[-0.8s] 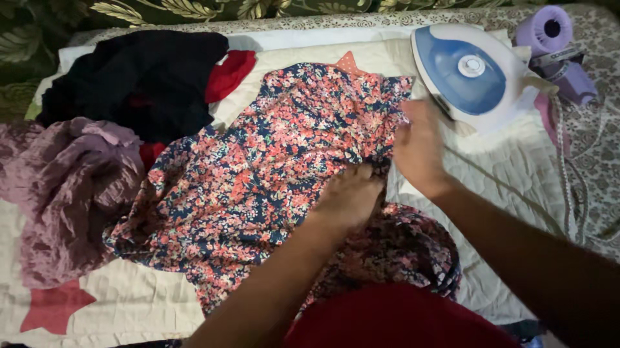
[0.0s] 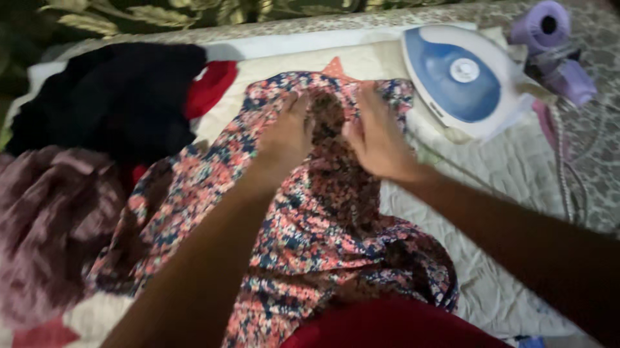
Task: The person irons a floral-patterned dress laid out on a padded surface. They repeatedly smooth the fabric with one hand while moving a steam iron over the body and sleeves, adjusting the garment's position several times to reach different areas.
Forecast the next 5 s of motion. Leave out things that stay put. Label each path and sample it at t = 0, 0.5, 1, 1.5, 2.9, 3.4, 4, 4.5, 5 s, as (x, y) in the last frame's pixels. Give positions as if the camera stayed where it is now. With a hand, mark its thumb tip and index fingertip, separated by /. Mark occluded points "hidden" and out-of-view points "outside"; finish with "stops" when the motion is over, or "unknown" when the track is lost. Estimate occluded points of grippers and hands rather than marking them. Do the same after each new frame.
floral dress: (276, 213) (291, 197) (261, 191) (264, 218) stops
blue and white steam iron: (463, 80) (463, 80) (463, 80) (462, 81) (401, 168) (368, 134) (426, 147) (416, 141) (390, 130)
left hand: (313, 122)/(307, 96) (318, 98)/(308, 76) (380, 156)/(366, 120) (372, 214)/(359, 181) (335, 210)/(310, 174) stops
right hand: (352, 124)/(367, 88) (368, 167)/(392, 131) (428, 111)/(445, 90) (462, 65)/(489, 70) (389, 157)/(394, 153) (344, 110)/(365, 117) (412, 131)/(423, 126) (399, 125)/(411, 121) (368, 105)/(394, 117)

